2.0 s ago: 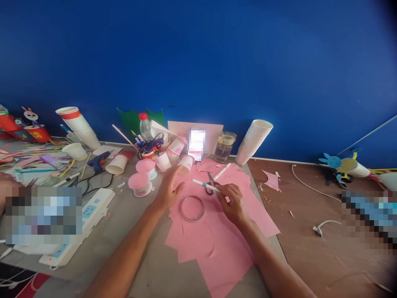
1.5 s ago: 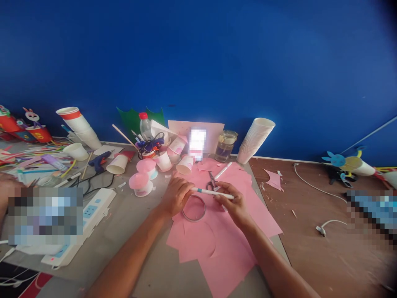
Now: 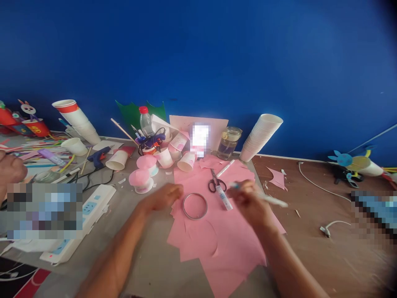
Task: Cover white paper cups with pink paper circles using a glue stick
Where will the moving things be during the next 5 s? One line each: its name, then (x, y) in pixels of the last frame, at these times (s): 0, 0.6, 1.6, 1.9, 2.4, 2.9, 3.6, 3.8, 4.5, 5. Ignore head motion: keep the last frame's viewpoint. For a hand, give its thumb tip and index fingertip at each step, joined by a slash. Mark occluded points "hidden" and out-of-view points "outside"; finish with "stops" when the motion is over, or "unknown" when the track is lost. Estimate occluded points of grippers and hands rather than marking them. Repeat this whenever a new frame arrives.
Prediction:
white marker with teal band: (261, 195) (212, 216) (211, 208) (206, 212) (206, 212) (210, 208) (206, 212) stops
left hand: (185, 188)/(181, 201) (185, 191)/(186, 184) (185, 193)/(188, 186) (184, 194)/(187, 186) (185, 193)/(188, 186) (185, 193)/(188, 186) (185, 194)/(187, 185) (185, 193)/(187, 185) (194, 209)/(199, 190) (193, 220)/(196, 197)
right hand: (244, 189)/(238, 198) (200, 217)/(195, 202) (197, 214)/(197, 192) (194, 219)/(193, 194) (196, 218)/(192, 195) (196, 215)/(197, 191) (196, 217)/(192, 197) (197, 217)/(192, 196) (196, 216)/(191, 197) (193, 217)/(191, 194)

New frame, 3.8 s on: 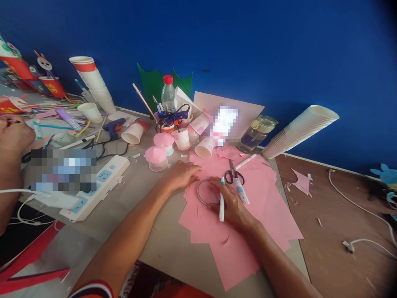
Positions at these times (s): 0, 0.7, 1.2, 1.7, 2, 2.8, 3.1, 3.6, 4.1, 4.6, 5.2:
white marker with teal band: (222, 200) (221, 200) (221, 199) (258, 188) (257, 197) (233, 231) (229, 230) (236, 228) (246, 213) (262, 200) (229, 168)
left hand: (199, 178)/(202, 170) (209, 195)/(216, 177) (206, 205)/(211, 184) (206, 205)/(207, 187) (206, 205)/(209, 185) (207, 205)/(210, 185) (206, 205)/(210, 185) (207, 204)/(210, 185) (205, 205)/(209, 185) (206, 205)/(207, 187) (205, 205)/(203, 191)
right hand: (210, 202)/(209, 182) (210, 201)/(208, 182) (207, 202)/(209, 179) (260, 177)/(239, 173) (245, 192)/(243, 189) (228, 228)/(220, 225) (224, 227)/(217, 224) (228, 222)/(222, 220) (239, 209)/(233, 206) (253, 199)/(248, 189) (225, 168)/(223, 167)

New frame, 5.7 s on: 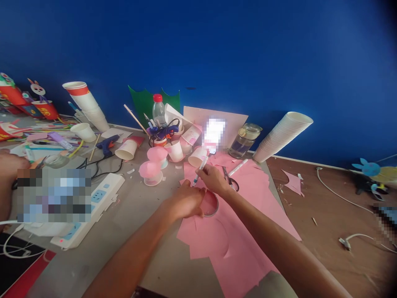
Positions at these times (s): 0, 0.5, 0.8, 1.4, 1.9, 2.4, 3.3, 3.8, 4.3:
white marker with teal band: (201, 168) (191, 171) (200, 172) (237, 197) (258, 208) (243, 200) (240, 208) (240, 211) (224, 216)
left hand: (203, 217)/(200, 202) (203, 216)/(200, 201) (202, 216)/(204, 195) (203, 214)/(204, 198) (202, 213)/(203, 197) (204, 212)/(206, 196) (204, 210)/(206, 190) (203, 211)/(208, 192) (206, 215)/(207, 194)
right hand: (197, 170)/(200, 176) (190, 174)/(194, 180) (198, 172)/(201, 177) (230, 197)/(233, 209) (251, 204)/(244, 195) (240, 196)/(232, 194) (235, 206)/(230, 205) (233, 216)/(226, 202) (226, 222)/(215, 217)

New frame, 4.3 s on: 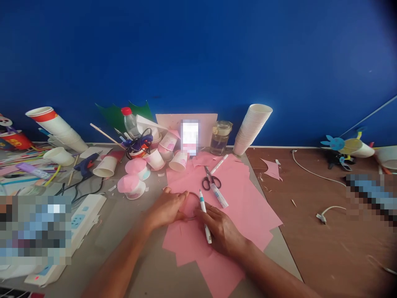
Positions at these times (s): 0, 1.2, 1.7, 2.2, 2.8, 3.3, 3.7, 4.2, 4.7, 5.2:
white marker with teal band: (205, 217) (201, 248) (195, 241) (207, 242) (224, 221) (214, 175) (174, 171) (171, 172) (221, 239) (183, 252)
left hand: (190, 219)/(190, 197) (184, 201)/(190, 198) (184, 200)/(190, 200) (183, 200)/(184, 205) (191, 220)/(186, 207) (192, 220)/(187, 204) (193, 219)/(188, 202) (192, 220)/(189, 200) (191, 220)/(186, 205) (191, 219)/(185, 206)
right hand: (207, 222)/(195, 220) (195, 247)/(186, 237) (192, 240)/(183, 236) (203, 238)/(195, 238) (219, 216)/(212, 214) (207, 178)/(204, 176) (172, 170)/(179, 176) (167, 169)/(174, 175) (214, 237)/(209, 231) (185, 251)/(177, 249)

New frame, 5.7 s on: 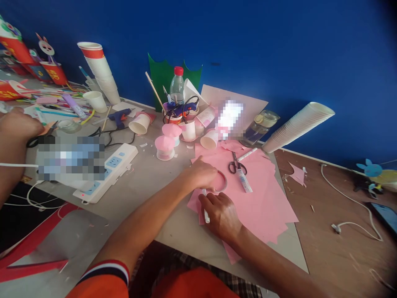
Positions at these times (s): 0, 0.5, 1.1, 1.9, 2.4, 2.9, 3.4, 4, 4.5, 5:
white marker with teal band: (205, 206) (253, 222) (245, 175) (227, 176) (228, 176) (227, 177) (228, 177) (228, 179) (243, 173) (227, 158)
left hand: (215, 191)/(209, 181) (215, 190)/(209, 182) (215, 191)/(211, 179) (212, 160)/(216, 159) (207, 164)/(214, 164) (208, 164)/(212, 166) (225, 181)/(222, 170) (243, 200)/(227, 176) (239, 208)/(224, 180) (234, 213)/(227, 182)
right hand: (208, 207)/(203, 205) (243, 215)/(237, 208) (239, 178)/(236, 169) (216, 189)/(220, 172) (217, 189)/(220, 174) (217, 189)/(220, 173) (221, 186)/(221, 171) (224, 186)/(221, 175) (237, 181)/(235, 167) (218, 157)/(214, 166)

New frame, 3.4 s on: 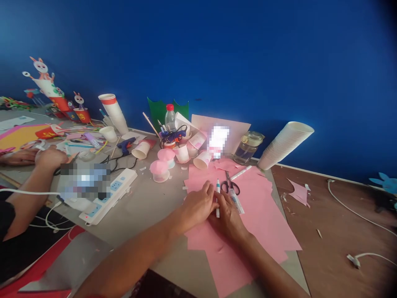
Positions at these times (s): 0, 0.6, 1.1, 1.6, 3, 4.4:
white marker with teal band: (218, 199) (217, 201) (230, 195) (211, 181) (199, 176) (246, 182)
thin tape roll ring: (207, 201) (205, 201) (205, 202) (210, 203) hidden (233, 182)
left hand: (215, 203)/(213, 191) (231, 223)/(218, 197) (230, 232)/(216, 201) (231, 238)/(223, 203) unknown
right hand: (212, 208)/(210, 193) (214, 208)/(210, 197) (225, 203)/(222, 188) (202, 180)/(202, 188) (194, 173)/(201, 181) (229, 191)/(241, 176)

